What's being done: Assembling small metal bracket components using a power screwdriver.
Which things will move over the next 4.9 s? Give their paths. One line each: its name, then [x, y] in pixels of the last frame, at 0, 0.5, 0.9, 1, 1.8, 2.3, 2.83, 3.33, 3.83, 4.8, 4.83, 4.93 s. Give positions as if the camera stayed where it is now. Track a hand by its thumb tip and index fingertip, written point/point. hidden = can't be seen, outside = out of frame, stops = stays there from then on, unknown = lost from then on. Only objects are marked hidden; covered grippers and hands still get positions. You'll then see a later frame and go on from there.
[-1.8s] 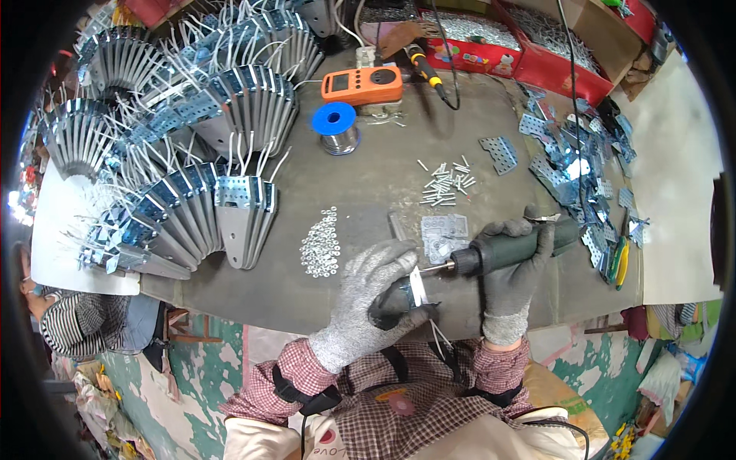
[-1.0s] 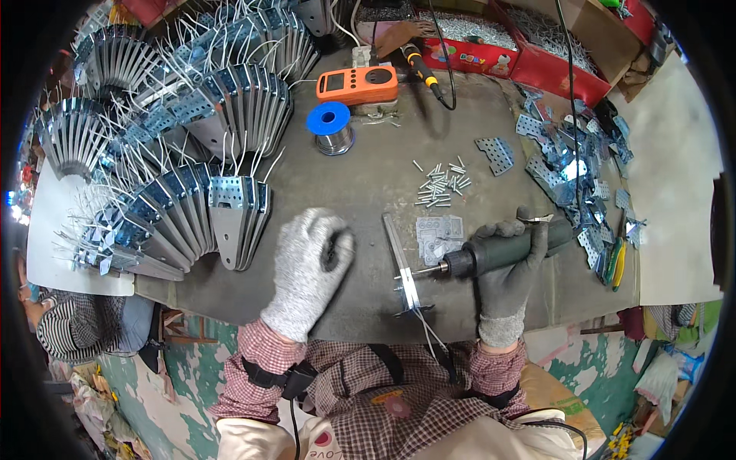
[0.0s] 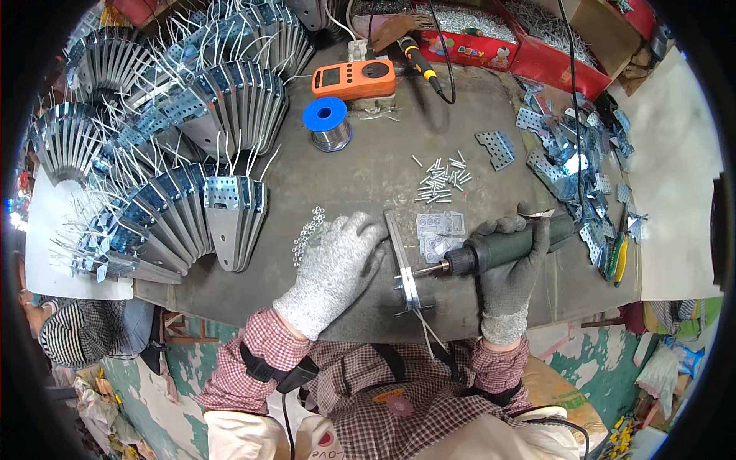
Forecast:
grey metal bracket with white wires: [406, 276] [406, 276] [401, 276] [403, 276] [399, 275] [392, 270] [394, 268] [393, 270] [406, 277] [399, 285] stops
left hand: [376, 257]/[375, 235] [369, 252]/[370, 236] [390, 287]/[384, 270] [392, 294]/[386, 274] [388, 290]/[387, 273] [379, 278]/[380, 263] [382, 278]/[384, 265] [377, 277]/[380, 264] [385, 284]/[392, 269] [389, 297]/[403, 280] stops
right hand: [545, 223]/[526, 206] [544, 223]/[525, 206] [544, 222]/[523, 205] [544, 222]/[524, 206] [536, 225]/[516, 212] [518, 222]/[505, 216] [527, 220]/[508, 210] [521, 225]/[503, 214] [540, 226]/[520, 214] [547, 234]/[524, 228] [547, 237]/[525, 230] [550, 240]/[528, 233]

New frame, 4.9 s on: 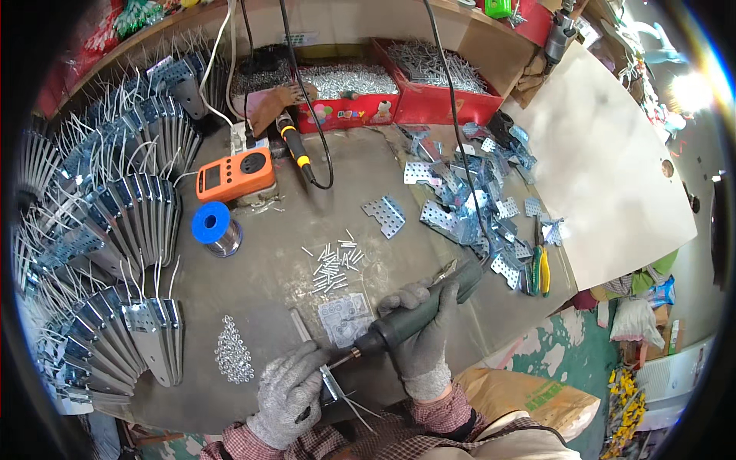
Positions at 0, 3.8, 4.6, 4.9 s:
dark green power screwdriver: [411, 317] hidden [492, 278] [492, 278]
right hand: [454, 285]/[430, 286] [494, 1]/[494, 3] [501, 1]/[505, 5] outside

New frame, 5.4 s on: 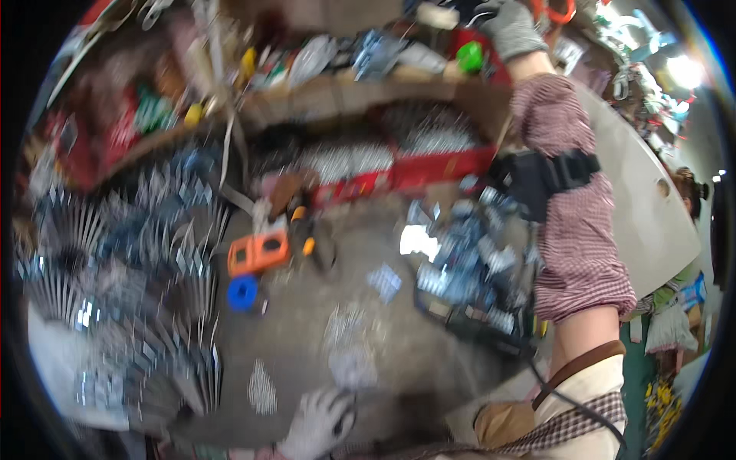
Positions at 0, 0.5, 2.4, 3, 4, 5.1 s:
grey metal bracket with white wires: hidden [331, 390] [348, 379] [354, 376] [357, 376] [427, 375]
left hand: [352, 416]/[352, 396] [331, 402]/[312, 355] [356, 405]/[335, 350] [363, 402]/[340, 349] [363, 401]/[346, 351] [426, 397]/[420, 373]
right hand: [474, 20]/[465, 7] [339, 408]/[321, 373] [379, 391]/[361, 384] [317, 306]/[314, 296] [353, 293]/[353, 281] [407, 402]/[415, 368]

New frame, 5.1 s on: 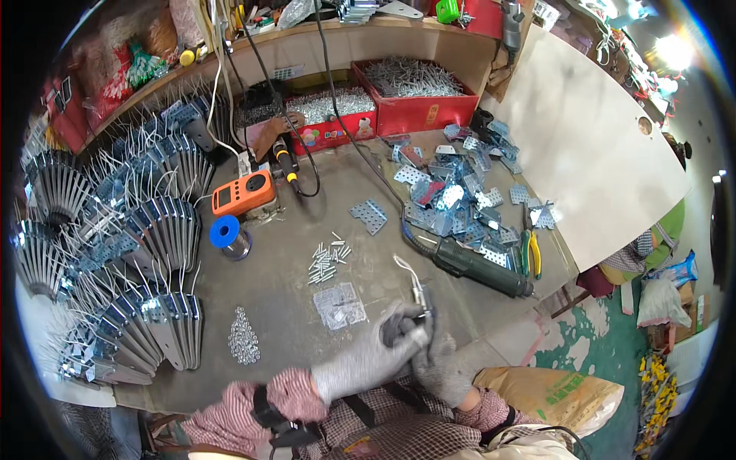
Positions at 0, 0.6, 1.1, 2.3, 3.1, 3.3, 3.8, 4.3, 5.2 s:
dark green power screwdriver: [475, 268] [475, 268] [475, 268] [475, 268] [475, 268] [475, 268] [475, 268] [471, 259] [416, 304]
grey metal bracket with white wires: [423, 313] [414, 309] [423, 307] [335, 340] [322, 351] [325, 348] [342, 350] stops
blue perforated metal plate: [369, 215] [371, 214] [365, 271] [307, 325] [314, 331] hidden hidden hidden hidden
left hand: [423, 335]/[416, 310] [359, 206]/[351, 194] [355, 272]/[357, 241] [320, 354]/[312, 332] [335, 383]/[314, 346] [347, 381]/[317, 339] [360, 390]/[334, 342] [359, 390]/[325, 342] [371, 393]/[328, 343]
right hand: [403, 346]/[409, 306] [414, 335]/[420, 302] [424, 317]/[431, 280] [333, 366]/[338, 315] [332, 398]/[332, 341] [335, 397]/[338, 330] [338, 401]/[337, 331] [479, 277]/[488, 244] [458, 268]/[443, 269]

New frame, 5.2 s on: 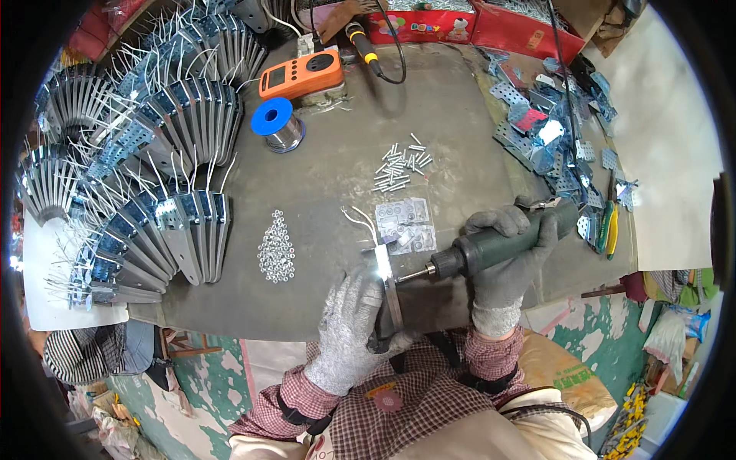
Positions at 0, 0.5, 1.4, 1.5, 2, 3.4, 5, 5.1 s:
dark green power screwdriver: [497, 246] [497, 242] [524, 191] [535, 212] [535, 212] [535, 212] [491, 248] [494, 246]
grey metal bracket with white wires: [389, 285] [390, 288] [395, 277] [396, 276] [396, 303] [400, 314] [383, 289] [385, 289]
left hand: [413, 337]/[379, 269] [406, 328]/[386, 272] [410, 327]/[390, 268] [403, 319]/[391, 268] [362, 292]/[350, 267] [360, 296]/[346, 277] [393, 330]/[372, 269] [394, 330]/[370, 271]
right hand: [553, 219]/[536, 213] [549, 215]/[526, 192] [539, 231]/[552, 185] [474, 281]/[492, 222] [415, 316]/[421, 256] [421, 329]/[403, 263] [549, 218]/[531, 209] [546, 217]/[532, 212]

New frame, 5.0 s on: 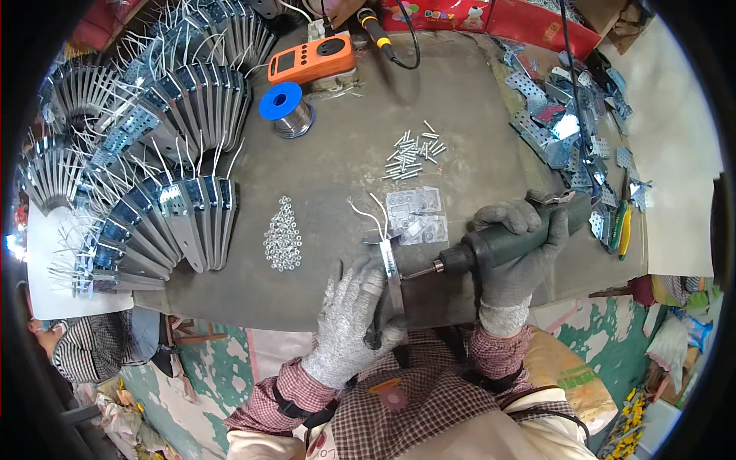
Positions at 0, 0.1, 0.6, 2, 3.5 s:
left hand: [402, 322]/[383, 259] [403, 323]/[381, 261] [394, 312]/[370, 255] [362, 280]/[354, 270] [391, 293]/[381, 278]
right hand: [566, 215]/[549, 205] [563, 214]/[549, 208] [558, 209]/[540, 181] [550, 200]/[524, 182] [554, 207]/[538, 207]

